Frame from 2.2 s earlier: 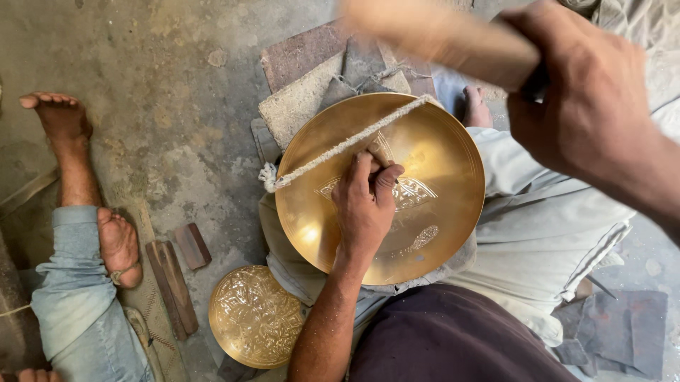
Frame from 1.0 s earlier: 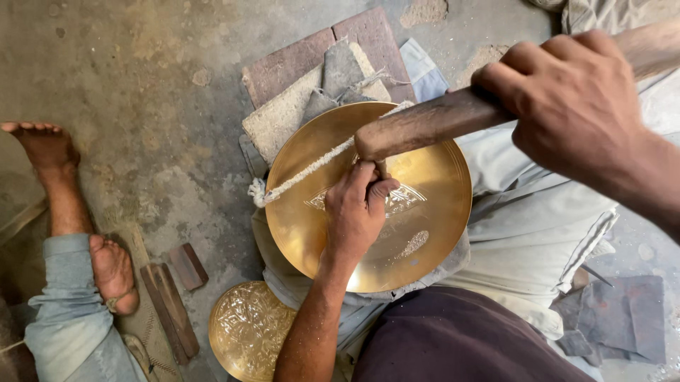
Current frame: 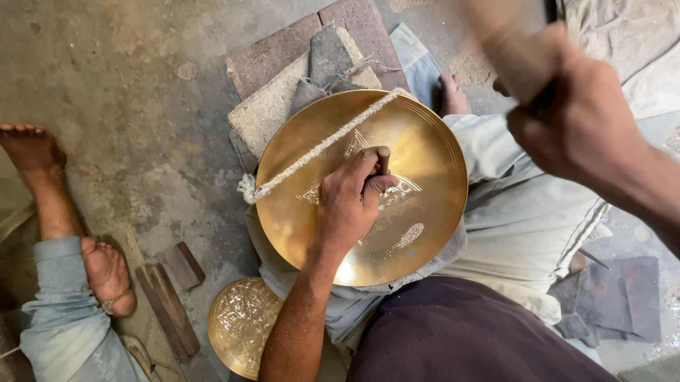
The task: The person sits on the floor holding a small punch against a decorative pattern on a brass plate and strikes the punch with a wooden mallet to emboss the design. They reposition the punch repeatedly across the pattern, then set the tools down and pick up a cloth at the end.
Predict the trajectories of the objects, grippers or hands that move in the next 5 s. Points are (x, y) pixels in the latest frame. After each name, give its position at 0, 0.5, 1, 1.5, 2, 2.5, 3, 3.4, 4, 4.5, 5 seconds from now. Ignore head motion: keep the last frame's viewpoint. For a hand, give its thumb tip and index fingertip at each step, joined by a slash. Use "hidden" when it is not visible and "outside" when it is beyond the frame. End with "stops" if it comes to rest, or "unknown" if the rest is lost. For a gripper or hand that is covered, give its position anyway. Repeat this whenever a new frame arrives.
flat wooden mallet stick: (526, 69) (550, 62) (541, 93) (548, 125) (567, 151) (535, 203) (518, 244) stops
small wooden-handled punch: (382, 162) (388, 165) (393, 166) (401, 172) (406, 181) (353, 193) (247, 278) (258, 282) (265, 280) (268, 289) (281, 278)
left hand: (395, 175)/(386, 155) (393, 177)/(389, 156) (394, 179)/(397, 155) (396, 185)/(405, 163) (395, 192)/(407, 172) (370, 197)/(366, 184) (262, 269)/(241, 270) (273, 275)/(250, 274) (280, 272)/(266, 271) (284, 280)/(269, 280) (294, 274)/(283, 273)
right hand: (533, 94)/(507, 70) (521, 118)/(533, 65) (527, 134)/(541, 95) (534, 157)/(544, 127) (524, 195)/(553, 162) (526, 233)/(545, 205) (584, 297)/(636, 301) (589, 270)/(617, 277) (649, 243)/(661, 245) (617, 242)/(629, 243) (573, 240)/(586, 239)

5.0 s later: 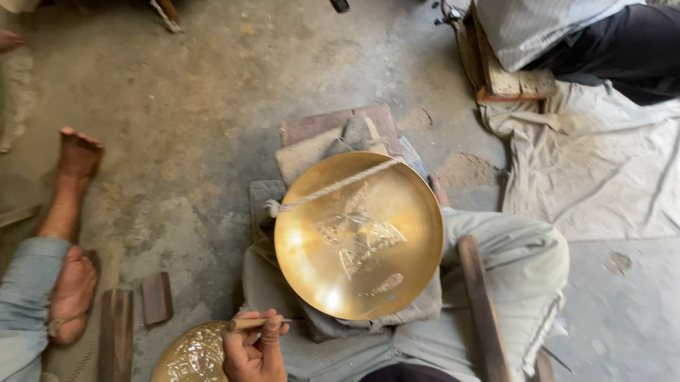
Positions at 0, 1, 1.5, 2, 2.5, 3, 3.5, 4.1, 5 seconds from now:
small wooden-handled punch: (257, 323) (263, 325) (252, 331) (246, 272) (262, 216) (232, 242) (240, 303) (239, 289) (239, 279)
left hand: (272, 320)/(260, 318) (277, 315)/(262, 314) (272, 325)/(251, 321) (267, 275)/(252, 268) (280, 224)/(277, 215) (250, 244)/(243, 239) (257, 299)/(250, 295) (254, 284)/(249, 281) (249, 264)/(248, 270)
right hand: (542, 347)/(554, 350) (536, 329)/(549, 329) (598, 343)/(611, 341) (564, 350)/(574, 343) (425, 247)/(440, 244) (404, 184)/(418, 163) (501, 260)/(503, 256) (514, 264)/(521, 282) (512, 258)/(520, 283)

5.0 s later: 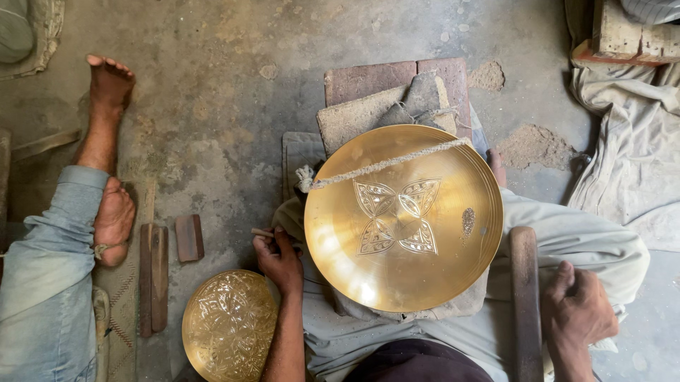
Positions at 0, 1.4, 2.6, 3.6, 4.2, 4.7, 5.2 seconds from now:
flat wooden mallet stick: (527, 313) (527, 313) (449, 158) (379, 161) (433, 164) (439, 166) (447, 164)
small wooden-handled punch: (267, 235) hidden (352, 221) (364, 219) hidden hidden (380, 222)
left hand: (277, 221)/(276, 226) (338, 154)/(329, 135) (372, 217)/(362, 219) (385, 215)/(376, 214) (387, 217)/(376, 215) (392, 217)/(381, 215) (395, 216)/(384, 214)
right hand: (566, 256)/(567, 283) (512, 190)/(523, 160) (491, 180)/(467, 127) (411, 143)/(383, 126) (414, 159)/(388, 142) (434, 162)/(404, 144) (445, 158)/(421, 143)

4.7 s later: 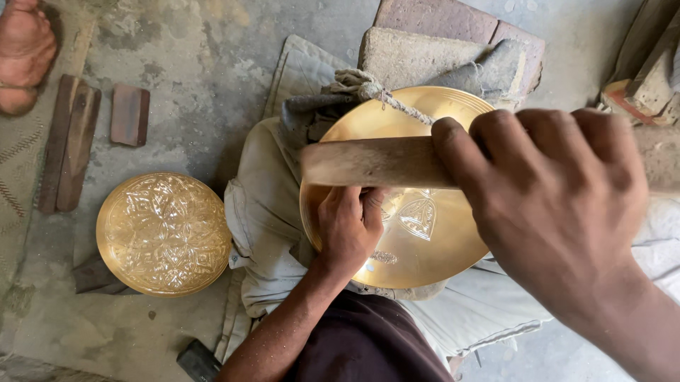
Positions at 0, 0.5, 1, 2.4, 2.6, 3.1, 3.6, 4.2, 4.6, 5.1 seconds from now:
flat wooden mallet stick: (489, 161) (493, 162) (499, 167) (485, 171) (502, 182) (501, 191) (494, 201) (529, 177) (480, 157) (469, 177)
small wooden-handled punch: hidden (371, 185) hidden (387, 193) (389, 199) (390, 201) (367, 190) (338, 176) (350, 177) (356, 186)
left hand: (386, 185)/(374, 178) (389, 185)/(377, 179) (391, 187)/(377, 181) (400, 198)/(389, 192) (401, 202)/(392, 194) (401, 203)/(393, 195) (400, 209)/(392, 199) (364, 181)/(349, 174) (375, 176)/(363, 174) (379, 180)/(363, 175)
right hand: (477, 153)/(458, 118) (488, 152)/(472, 124) (492, 155)/(475, 127) (513, 181)/(498, 144) (508, 173)/(499, 143) (507, 187)/(499, 151) (499, 194)/(493, 164) (489, 234)/(552, 193) (471, 215)/(525, 144) (453, 166)/(431, 129)

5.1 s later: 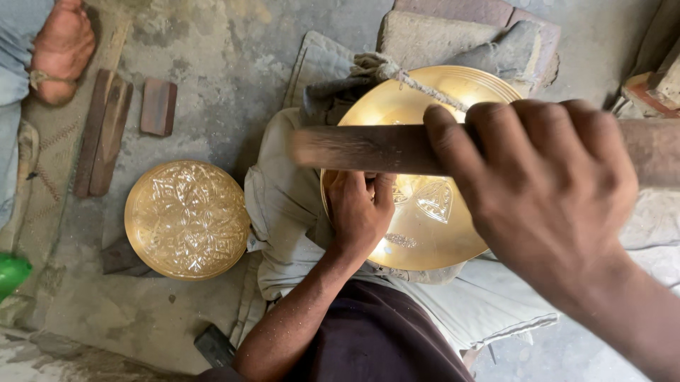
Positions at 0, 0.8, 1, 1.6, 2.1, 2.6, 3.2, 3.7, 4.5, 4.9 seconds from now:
flat wooden mallet stick: (483, 151) (471, 140) (498, 144) (475, 128) (491, 135) (489, 143) (512, 172) (560, 146) (562, 96) (537, 115)
small wooden-handled punch: (371, 175) (384, 171) (387, 170) (395, 161) (402, 163) (408, 165) (413, 176) (382, 138) (400, 142) (395, 148)
left hand: (393, 169)/(378, 165) (404, 168)/(392, 163) (407, 169)/(394, 165) (413, 173)/(398, 168) (417, 174)/(402, 170) (422, 179)/(407, 173) (424, 184)/(411, 175) (401, 158)/(387, 139) (410, 160)/(399, 142) (406, 162)/(393, 147)
right hand: (468, 143)/(446, 106) (511, 136)/(476, 100) (508, 127)/(480, 98) (529, 140)/(503, 108) (540, 149)/(517, 112) (539, 166)/(521, 136) (536, 173)/(516, 142) (553, 196)/(583, 145) (557, 131)/(561, 76) (550, 128)/(531, 73)

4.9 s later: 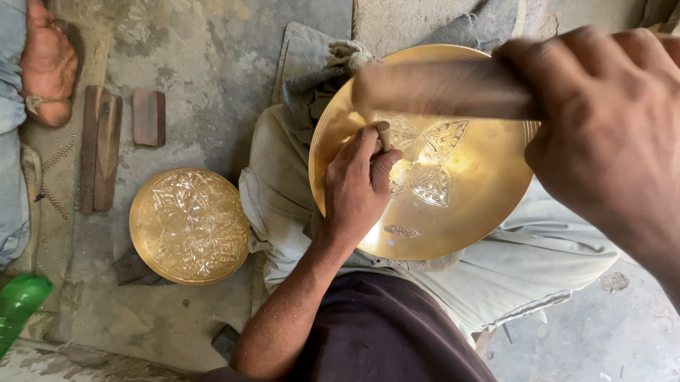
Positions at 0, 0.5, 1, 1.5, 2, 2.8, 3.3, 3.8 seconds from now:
flat wooden mallet stick: (526, 89) (523, 97) (517, 100) (514, 109) (510, 113) (515, 139) (559, 233) (535, 182)
small wooden-handled punch: (385, 136) (384, 145) (379, 153) (378, 169) (374, 172) (353, 164) (338, 158) (362, 147)
left hand: (397, 150)/(383, 136) (399, 153)/(382, 140) (398, 162)/(382, 150) (398, 168)/(384, 170) (396, 172)/(383, 168) (392, 184)/(381, 177) (361, 166)/(347, 153) (382, 157)/(365, 159)
right hand: (541, 101)/(515, 45) (534, 104)/(501, 51) (541, 97)/(517, 55) (520, 100)/(500, 87) (507, 111)/(506, 104) (483, 130)/(478, 116) (526, 255)/(557, 242) (534, 215)/(560, 165)

